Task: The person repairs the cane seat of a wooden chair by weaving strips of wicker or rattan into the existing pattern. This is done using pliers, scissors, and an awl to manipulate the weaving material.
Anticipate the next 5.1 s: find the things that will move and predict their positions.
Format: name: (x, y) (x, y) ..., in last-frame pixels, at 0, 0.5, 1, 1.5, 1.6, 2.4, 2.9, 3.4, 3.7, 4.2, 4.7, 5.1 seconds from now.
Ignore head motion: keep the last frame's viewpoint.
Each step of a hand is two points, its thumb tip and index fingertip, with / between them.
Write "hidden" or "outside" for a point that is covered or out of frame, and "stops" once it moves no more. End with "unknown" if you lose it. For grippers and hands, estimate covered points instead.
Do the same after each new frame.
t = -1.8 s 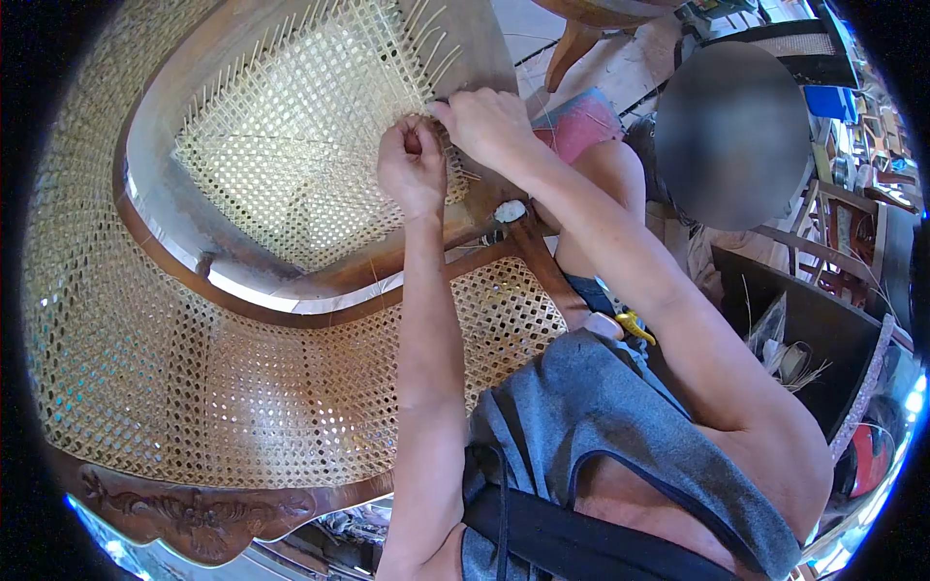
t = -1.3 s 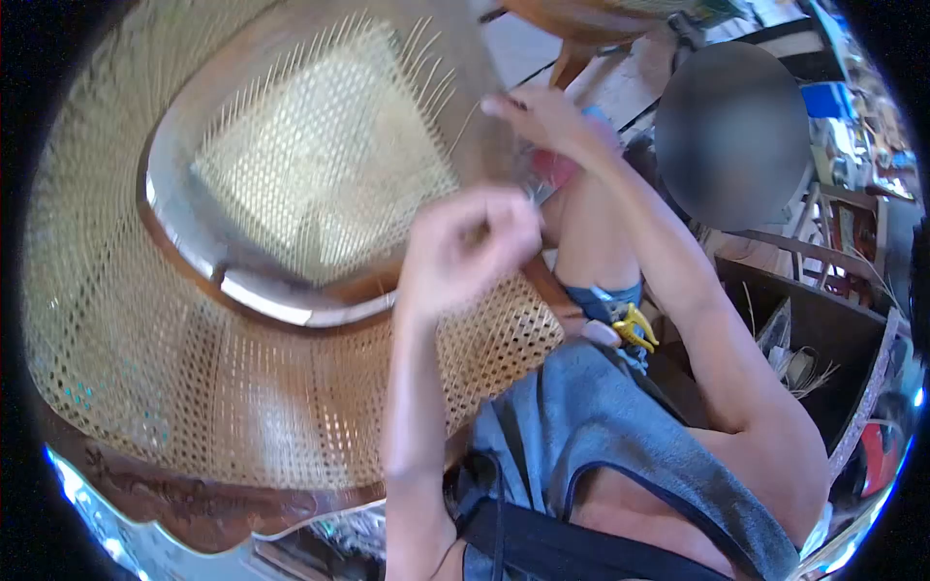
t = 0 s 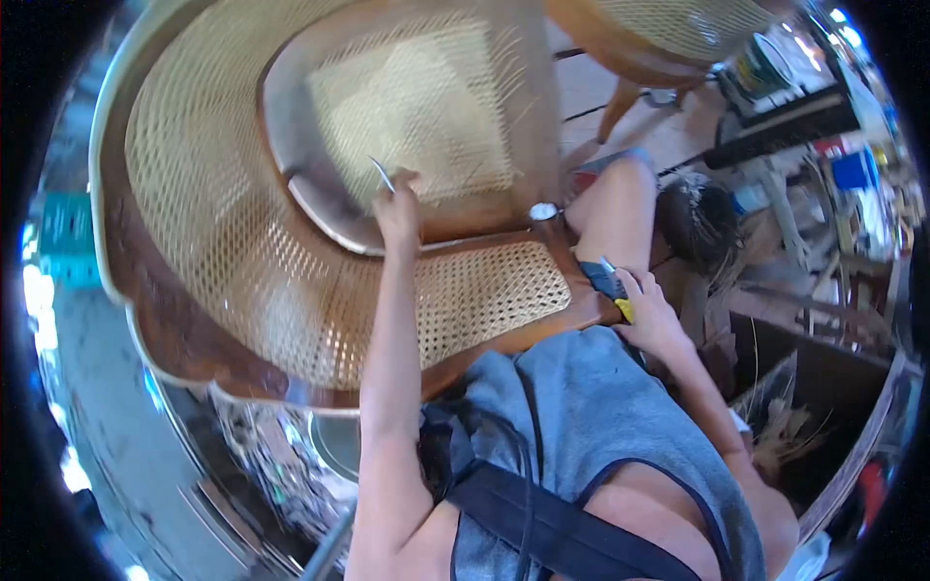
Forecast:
yellow-handled snips: (618, 298) (550, 217) (470, 234) (597, 232) (626, 271) (627, 301) stops
metal tweezer-like weaving tool with pale blue end: (385, 177) (406, 210) (407, 212) (406, 215) (403, 215) (406, 211) (407, 211) (409, 210) (407, 213) (423, 195) (553, 176) (598, 106)
long thin rattan strip: hidden hidden hidden hidden hidden hidden hidden hidden hidden hidden (503, 191) (524, 158)
left hand: (404, 176)/(416, 181) (419, 213)/(421, 224) (417, 214)/(417, 222) (416, 216)/(413, 221) (414, 216)/(412, 220) (414, 216)/(412, 216) (417, 216)/(413, 223) (417, 220)/(414, 224) (414, 219)/(416, 225) (427, 198)/(439, 206) (510, 193)/(516, 180) (488, 192)/(493, 192)
right hand: (614, 330)/(615, 280) (527, 222)/(522, 216) (442, 229)/(441, 228) (580, 241)/(587, 221) (612, 279)/(619, 252) (425, 207)/(418, 204) (423, 212)/(421, 205) (422, 205)/(420, 199) (422, 206)/(418, 200) (426, 195)/(429, 204) (544, 154)/(540, 164) (575, 111)/(576, 118)

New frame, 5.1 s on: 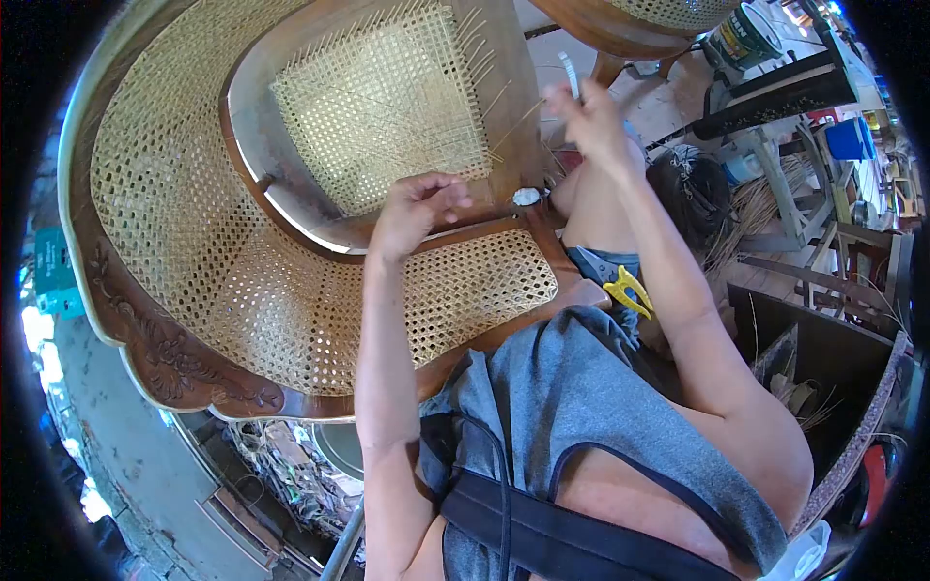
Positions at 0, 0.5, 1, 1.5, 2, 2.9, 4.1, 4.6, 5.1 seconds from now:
yellow-handled snips: (618, 283) (618, 283) (618, 283) (618, 283) (618, 283) (618, 283) (657, 262) (600, 278) (605, 287)
metal tweezer-like weaving tool with pale blue end: (574, 84) (497, 120) (516, 89) (642, 32) (662, 136) hidden hidden hidden (544, 217)
long thin rattan strip: (497, 147) (402, 182) (439, 164) (485, 139) (573, 173) (611, 138) (541, 217) (297, 233) (394, 202)
left hand: (460, 186)/(466, 185) (404, 189)/(386, 159) (430, 175)/(442, 168) (445, 183)/(458, 173) (619, 141)/(624, 139) (607, 150)/(611, 143) (623, 208)/(619, 202) (368, 138)/(381, 127) (402, 199)/(402, 195)
right hand: (549, 91)/(551, 99) (470, 115)/(470, 120) (485, 91)/(487, 96) (617, 18)/(612, 21) (632, 128)/(623, 126) (666, 173)/(665, 163) (643, 243)/(635, 242) (600, 296)/(600, 254) (544, 229)/(538, 210)

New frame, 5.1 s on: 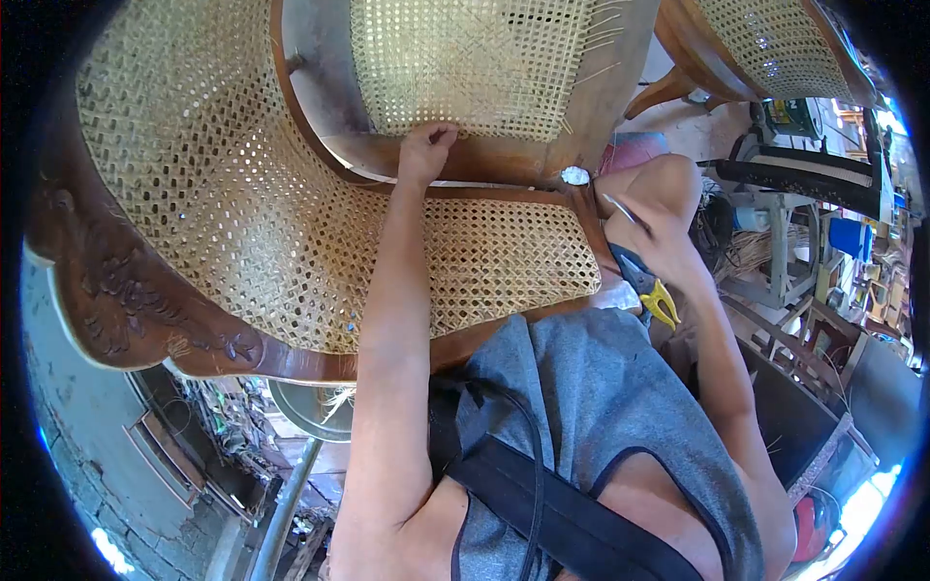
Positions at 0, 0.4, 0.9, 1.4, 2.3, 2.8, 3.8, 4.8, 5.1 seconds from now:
metal tweezer-like weaving tool with pale blue end: (628, 214) (474, 134) (469, 124) (472, 122) (489, 158) (488, 159) (544, 121) (483, 132) (481, 133)
long thin rattan strip: (440, 134) (438, 139) (441, 138) (394, 152) (388, 156) (389, 158) (469, 128) (444, 140) (435, 146)
right hand: (627, 226)/(621, 204) (489, 147)/(491, 146) (487, 126)/(491, 127) (490, 126)/(492, 127) (473, 149)/(481, 154) (472, 143)/(481, 147) (530, 102)/(538, 114) (491, 136)/(493, 135) (489, 138)/(490, 134)

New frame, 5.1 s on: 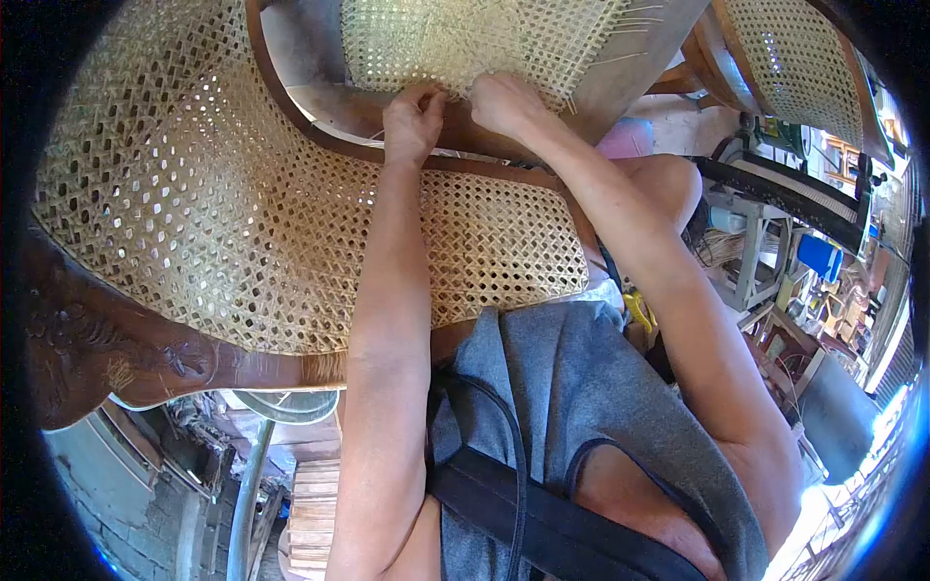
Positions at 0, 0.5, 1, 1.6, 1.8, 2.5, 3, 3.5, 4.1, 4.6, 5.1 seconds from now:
metal tweezer-like weaving tool with pale blue end: (477, 99) (489, 112) (489, 117) (496, 110) (496, 112) (560, 80) (503, 78) (604, 43) (633, 43) (588, 85) (489, 87)
long thin rattan strip: (421, 107) (419, 103) (413, 110) (422, 104) (437, 100) (485, 89) (452, 95) (509, 69) (442, 100) (408, 124) (432, 96)
left hand: (443, 93)/(437, 90) (431, 94)/(428, 91) (435, 91)/(429, 92) (444, 89)/(437, 86) (456, 93)/(447, 88) (442, 100)/(434, 98) (433, 106)/(420, 107) (434, 105)/(429, 107) (421, 78)/(396, 81) (514, 70)/(499, 60) (449, 87)/(436, 86)
right hand: (486, 106)/(486, 101) (481, 103)/(486, 101) (480, 107)/(483, 99) (483, 99)/(487, 97) (473, 91)/(486, 97) (555, 77)/(567, 90) (513, 95)/(514, 88) (598, 49)/(601, 46) (625, 41)/(636, 44) (583, 92)/(592, 98) (503, 99)/(505, 100)

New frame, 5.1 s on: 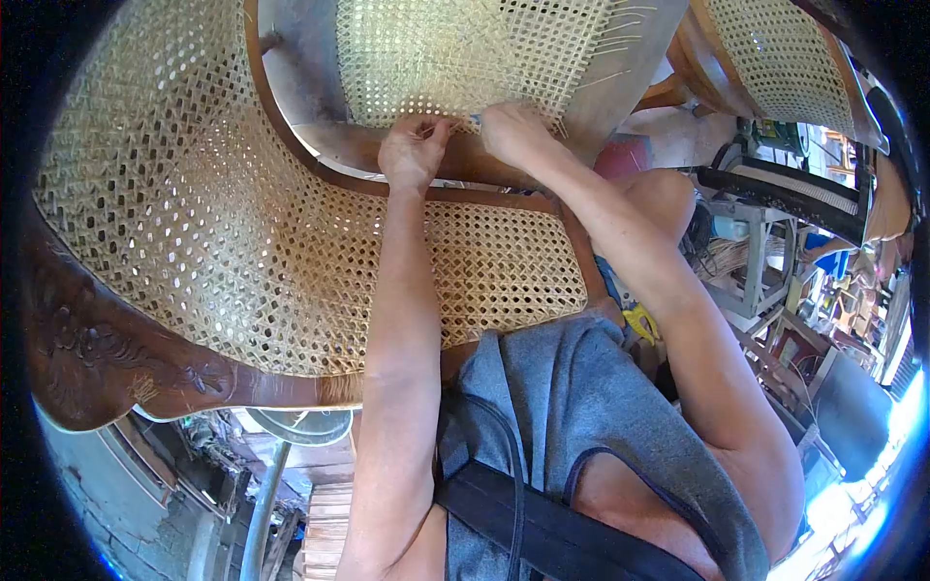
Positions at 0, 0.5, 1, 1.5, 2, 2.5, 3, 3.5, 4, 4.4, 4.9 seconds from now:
metal tweezer-like weaving tool with pale blue end: (481, 119) (478, 117) (489, 136) (544, 115) (493, 117) (487, 116) (538, 101) (481, 113) (572, 95) (552, 142) (500, 111)
long thin rattan strip: (429, 131) (437, 129) (445, 128) (425, 143) (409, 153) (409, 155) (469, 115) (456, 121) (450, 134) (411, 154) (403, 157)
left hand: (444, 122)/(432, 121) (453, 119)/(441, 118) (460, 118)/(453, 116) (491, 115)/(483, 105) (469, 115)/(464, 117) (467, 112)/(457, 112) (469, 124)/(462, 113) (469, 124)/(460, 119) (521, 111)/(512, 93) (473, 102)/(463, 98) (468, 110)/(458, 109)
right hand: (495, 130)/(497, 130) (492, 126)/(491, 125) (486, 132)/(490, 138) (547, 116)/(555, 120) (507, 128)/(507, 127) (502, 125)/(499, 121) (530, 109)/(541, 120) (474, 121)/(475, 111) (564, 97)/(570, 88) (524, 127)/(538, 137) (512, 121)/(511, 120)

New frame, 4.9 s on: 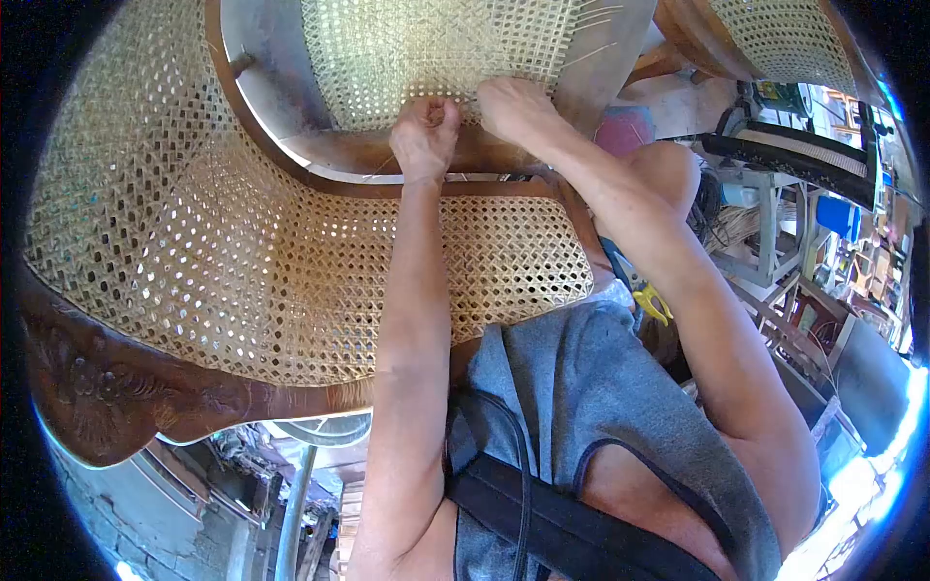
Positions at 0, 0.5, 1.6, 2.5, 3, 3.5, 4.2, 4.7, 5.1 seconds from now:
metal tweezer-like weaving tool with pale blue end: (484, 99) (482, 95) (477, 99) (511, 106) (555, 82) (500, 95) (496, 88) (512, 83) (554, 65)
long thin rattan strip: (391, 158) (393, 156) (394, 157) (403, 148) (431, 126) (416, 142) (417, 140) (419, 142) (425, 135)
left hand: (451, 102)/(441, 102) (448, 101)/(444, 101) (454, 101)/(444, 101) (464, 97)/(456, 99) (506, 93)/(499, 78) (474, 93)/(474, 97) (482, 97)/(476, 91) (472, 111)/(460, 97) (478, 102)/(467, 92)
right hand: (498, 108)/(497, 107) (494, 98)/(493, 98) (492, 110)/(493, 99) (484, 100)/(504, 108) (550, 82)/(567, 92) (514, 104)/(514, 104) (515, 96)/(519, 99) (499, 91)/(496, 87) (554, 72)/(551, 65)

